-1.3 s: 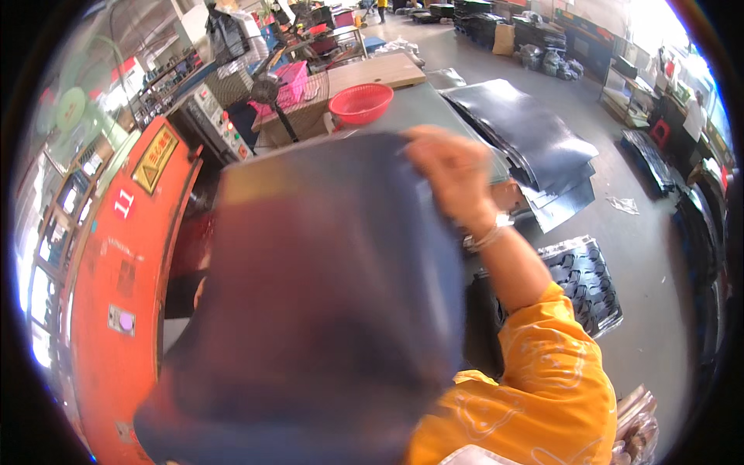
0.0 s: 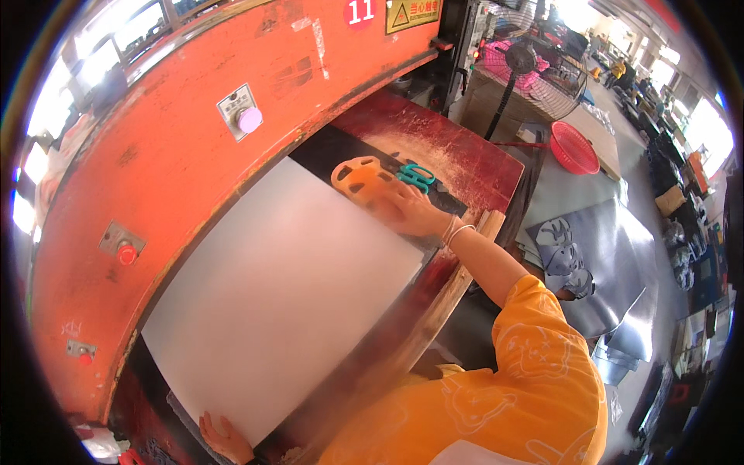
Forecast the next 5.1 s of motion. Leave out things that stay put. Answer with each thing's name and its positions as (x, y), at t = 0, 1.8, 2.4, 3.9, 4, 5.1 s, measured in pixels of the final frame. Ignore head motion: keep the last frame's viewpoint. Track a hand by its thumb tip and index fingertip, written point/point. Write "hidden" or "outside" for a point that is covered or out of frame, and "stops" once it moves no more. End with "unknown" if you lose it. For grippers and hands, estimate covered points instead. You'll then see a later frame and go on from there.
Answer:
large white sheet: (285, 296) (272, 311) (335, 300) (294, 312) (296, 321) (292, 285)
orange cutting die: (372, 188) (462, 139) stops
left hand: (219, 420)/(204, 414) (164, 375)/(165, 358) (203, 368)/(214, 351) (210, 441)/(174, 431) (238, 445)/(202, 435) (337, 409)/(292, 387)
right hand: (385, 227)/(378, 191) (363, 226)/(387, 214) (481, 273)/(495, 263) (391, 429)/(373, 425) (417, 351)/(406, 336) (415, 170)/(426, 148)

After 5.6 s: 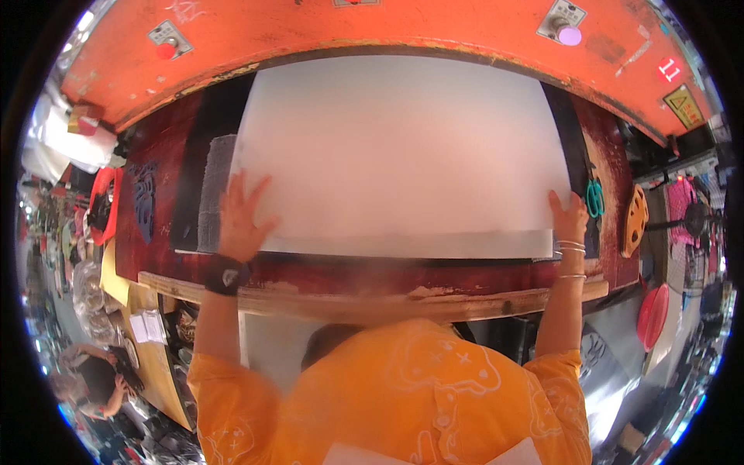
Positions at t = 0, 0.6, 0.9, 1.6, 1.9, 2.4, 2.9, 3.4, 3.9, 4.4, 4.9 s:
large white sheet: (395, 151) (390, 161) (386, 159) (380, 141) stops
bunch of small dark scraps: hidden hidden hidden hidden (570, 233) (554, 246) (628, 243) (617, 300) (604, 337) (663, 304) (663, 304)
left hand: (276, 218)/(266, 176) (257, 210)/(232, 175) (254, 211)/(229, 177) (242, 272)/(236, 268) (443, 258)/(437, 251) (573, 205)/(572, 198) (585, 230)/(587, 222) (635, 306)/(646, 290) (614, 221)/(619, 208) (551, 210)/(558, 178) (585, 223)/(598, 202)
right hand: (548, 194)/(569, 192) (541, 206)/(566, 208) (538, 210)/(562, 209) (562, 200)/(575, 183) (583, 215)/(586, 198) (551, 266)/(555, 252) (637, 229)/(636, 226) (639, 294)/(641, 284) (615, 340)/(614, 330) (662, 295)/(660, 287) (584, 264)/(585, 250)

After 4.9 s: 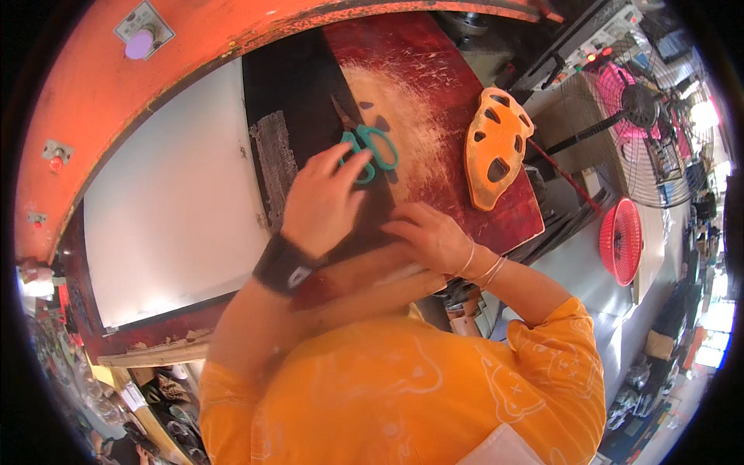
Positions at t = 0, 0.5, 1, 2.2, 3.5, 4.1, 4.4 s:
teal-handled scissors: (364, 145) (300, 164) (285, 168) stops
bunch of small dark scraps: (378, 120) (378, 120) (394, 116) hidden (113, 370) (423, 367) (511, 338)
left hand: (359, 197)/(366, 158) (307, 184)/(312, 163) (374, 180)/(386, 160) (92, 310)/(82, 304) (114, 358)/(109, 352) (178, 343)/(180, 336) (276, 350)/(282, 342)
right hand: (402, 248)/(389, 230) (385, 183)/(388, 163) (388, 126)/(386, 106) (137, 277)/(137, 299) (125, 370)/(114, 356) (457, 355)/(445, 352) (537, 331)/(528, 329)

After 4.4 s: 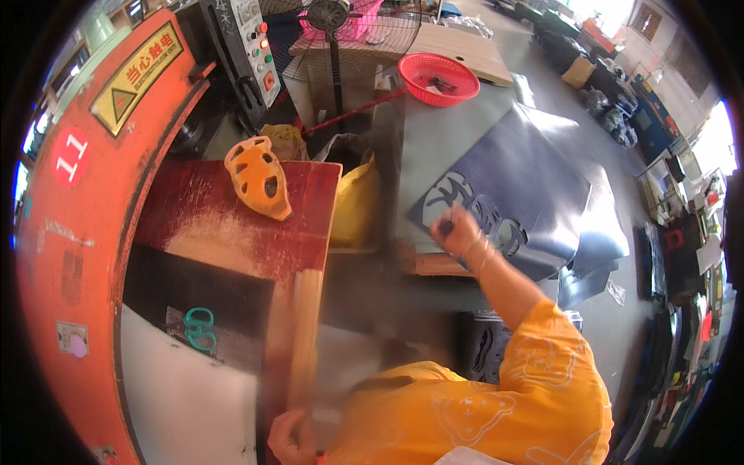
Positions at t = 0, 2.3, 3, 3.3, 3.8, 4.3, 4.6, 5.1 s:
left hand: (305, 421)/(302, 413) outside outside outside outside outside outside outside
right hand: (455, 200)/(448, 207) (133, 333)/(122, 314) (208, 354)/(188, 330) (220, 339)/(192, 322) (225, 335)/(212, 314) (235, 315)/(229, 303) (235, 310)/(231, 299) (349, 285)/(347, 264)

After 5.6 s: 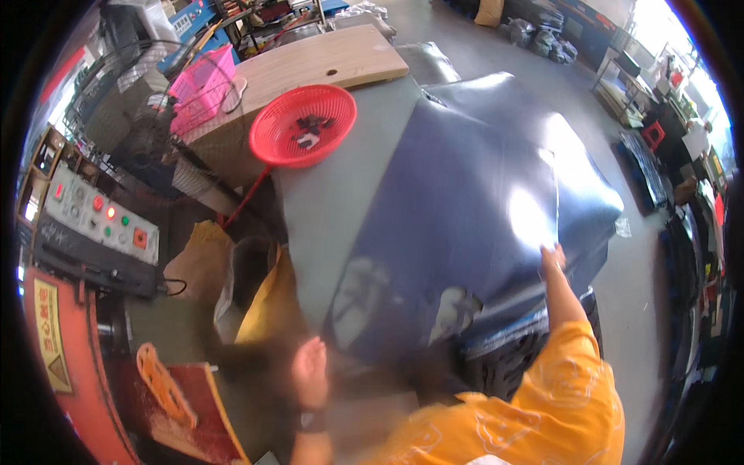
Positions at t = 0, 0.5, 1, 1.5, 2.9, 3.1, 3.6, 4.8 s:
dark blue sheet with cut-outs: (448, 227) (463, 203) (392, 392) (362, 403) (335, 244) stops
left hand: (321, 350)/(316, 339) (387, 225)/(378, 231) outside outside unknown
right hand: (542, 248)/(556, 243) (565, 240)/(561, 245) (541, 234)/(529, 227) (612, 190)/(596, 177) (223, 349)/(219, 345) (225, 435)/(221, 433) outside (110, 211)/(121, 212)

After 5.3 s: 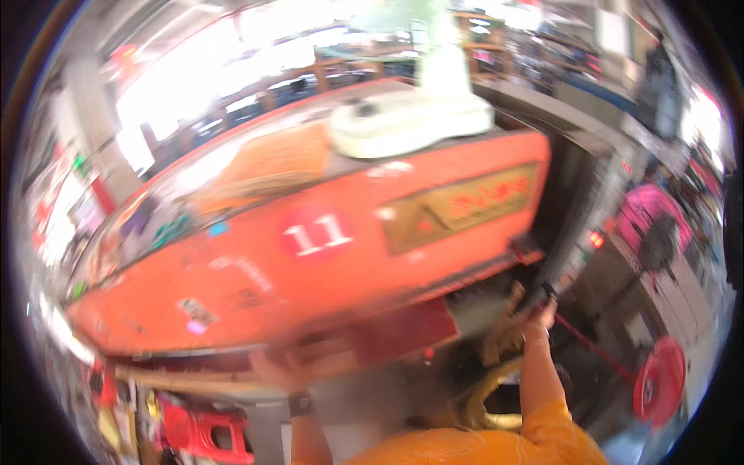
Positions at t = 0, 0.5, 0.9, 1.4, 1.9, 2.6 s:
right hand: (554, 295)/(546, 291) (556, 297)/(552, 297) (554, 294)/(545, 289) (555, 298)/(556, 301) (550, 310)/(545, 301) (545, 310)/(538, 298)

